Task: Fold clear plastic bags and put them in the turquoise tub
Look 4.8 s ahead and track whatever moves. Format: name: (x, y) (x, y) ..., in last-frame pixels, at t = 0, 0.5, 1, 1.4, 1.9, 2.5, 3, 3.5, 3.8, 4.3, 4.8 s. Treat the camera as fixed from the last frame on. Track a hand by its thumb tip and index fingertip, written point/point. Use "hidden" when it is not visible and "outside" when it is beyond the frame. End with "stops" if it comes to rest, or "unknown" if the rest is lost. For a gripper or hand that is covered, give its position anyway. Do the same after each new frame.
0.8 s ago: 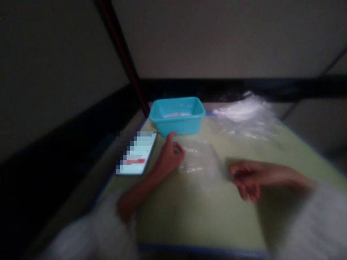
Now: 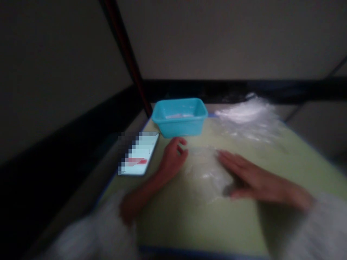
clear plastic bag: (208, 173) (211, 174) (213, 174) (214, 175) (212, 175) (212, 174) (211, 174) (209, 173) (209, 168) (208, 159) (209, 163)
left hand: (184, 151)/(186, 146) (214, 179)/(209, 154) (210, 192)/(211, 160) (206, 172)/(211, 159) (205, 169)/(209, 174) (204, 166)/(209, 174) (205, 166)/(210, 174) (199, 158)/(198, 172) (193, 156)/(193, 168) (189, 153)/(187, 160) (190, 160)/(187, 161)
right hand: (232, 195)/(219, 156) (215, 187)/(210, 154) (217, 189)/(213, 153) (227, 190)/(217, 169) (239, 200)/(240, 205) (241, 194)/(239, 199) (235, 183)/(223, 179) (235, 181)/(228, 182) (235, 176)/(233, 180) (224, 152)/(229, 157) (226, 155)/(226, 152)

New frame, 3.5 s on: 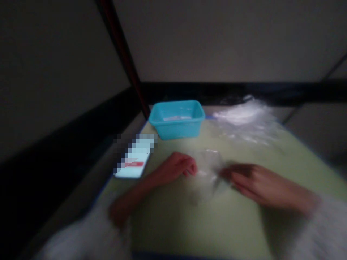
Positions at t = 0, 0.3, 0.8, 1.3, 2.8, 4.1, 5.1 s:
clear plastic bag: (207, 176) (207, 171) (205, 162) (206, 166) (207, 165) (210, 166) (213, 166)
left hand: (196, 160)/(196, 174) (191, 158)/(190, 170) (187, 155)/(184, 163) (188, 163)/(185, 164) (189, 176)/(189, 167) (205, 179)/(209, 164) (211, 199)/(218, 175)
right hand: (233, 184)/(226, 185) (233, 179)/(231, 183) (221, 155)/(226, 159) (224, 158)/(224, 155) (226, 159)/(225, 159) (219, 170)/(212, 153) (224, 180)/(219, 152)

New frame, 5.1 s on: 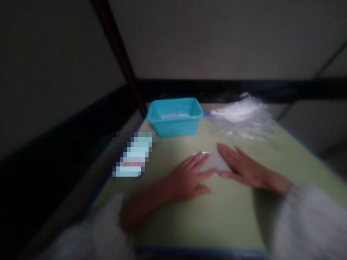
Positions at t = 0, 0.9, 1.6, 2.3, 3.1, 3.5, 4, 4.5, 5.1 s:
left hand: (211, 194)/(217, 171) (190, 165)/(198, 168) (202, 174)/(201, 155) unknown
right hand: (222, 176)/(217, 149) (233, 147)/(229, 147) (224, 177)/(225, 183) (223, 180)/(225, 185) (224, 185)/(223, 188) (225, 184)/(220, 184) (227, 182)/(229, 187) (226, 183)/(229, 188) (223, 185)/(222, 187)

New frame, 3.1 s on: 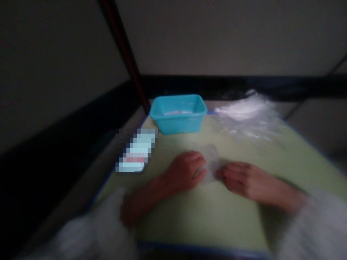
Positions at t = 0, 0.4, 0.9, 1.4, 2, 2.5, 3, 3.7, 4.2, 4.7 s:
clear plastic bag: (208, 163) (209, 164) (212, 164) (211, 163) (209, 162) (211, 165) (213, 164) (214, 158) (211, 156) (206, 156)
left hand: (206, 171)/(206, 168) (205, 177)/(205, 176) (210, 187)/(214, 165) (211, 194)/(218, 171) (212, 205)/(219, 174) (212, 201)/(210, 176) unknown
right hand: (226, 184)/(225, 187) (227, 183)/(222, 183) (229, 181)/(232, 186) (229, 182)/(231, 187) (226, 184)/(224, 186) (227, 180)/(227, 184) (227, 184)/(224, 177) (221, 159)/(223, 155) (222, 153)/(223, 146) (209, 175)/(207, 154)

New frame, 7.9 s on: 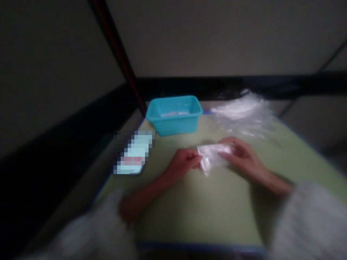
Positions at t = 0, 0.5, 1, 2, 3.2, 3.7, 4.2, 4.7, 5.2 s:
clear plastic bag: (213, 157) (213, 158) (212, 159) (210, 158) (208, 152) (201, 143) (226, 117) (225, 124) (219, 136)
turquoise plastic tub: (174, 116) (174, 116) (174, 116) (174, 116) (174, 116) (174, 116) (189, 119) (219, 142) (223, 149)
left hand: (202, 158)/(200, 165) (204, 161)/(200, 151) (204, 164)/(206, 153) (203, 164)/(204, 153) (199, 154)/(195, 138) (168, 125)/(166, 126) (169, 125)/(168, 125) (189, 138)/(188, 139) (188, 141)/(188, 141)
right hand: (221, 154)/(220, 146) (218, 155)/(215, 154) (218, 158)/(213, 155) (215, 160)/(211, 153) (215, 157)/(210, 151) (208, 144)/(203, 142) (231, 117)/(230, 113) (234, 120)/(229, 118) (233, 129)/(221, 107)

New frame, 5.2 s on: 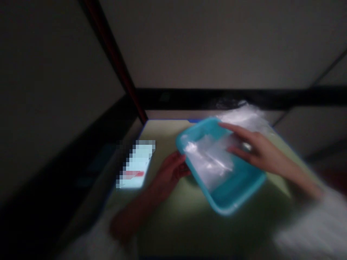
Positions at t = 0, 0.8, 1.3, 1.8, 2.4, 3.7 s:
clear plastic bag: (217, 153) (215, 161) (214, 162) (216, 162) (214, 162) (211, 164)
right hand: (230, 147)/(220, 126) (225, 158)/(217, 146) (223, 159)/(218, 158) (235, 156)/(218, 146) (225, 162)/(213, 147) (220, 169)/(214, 176)

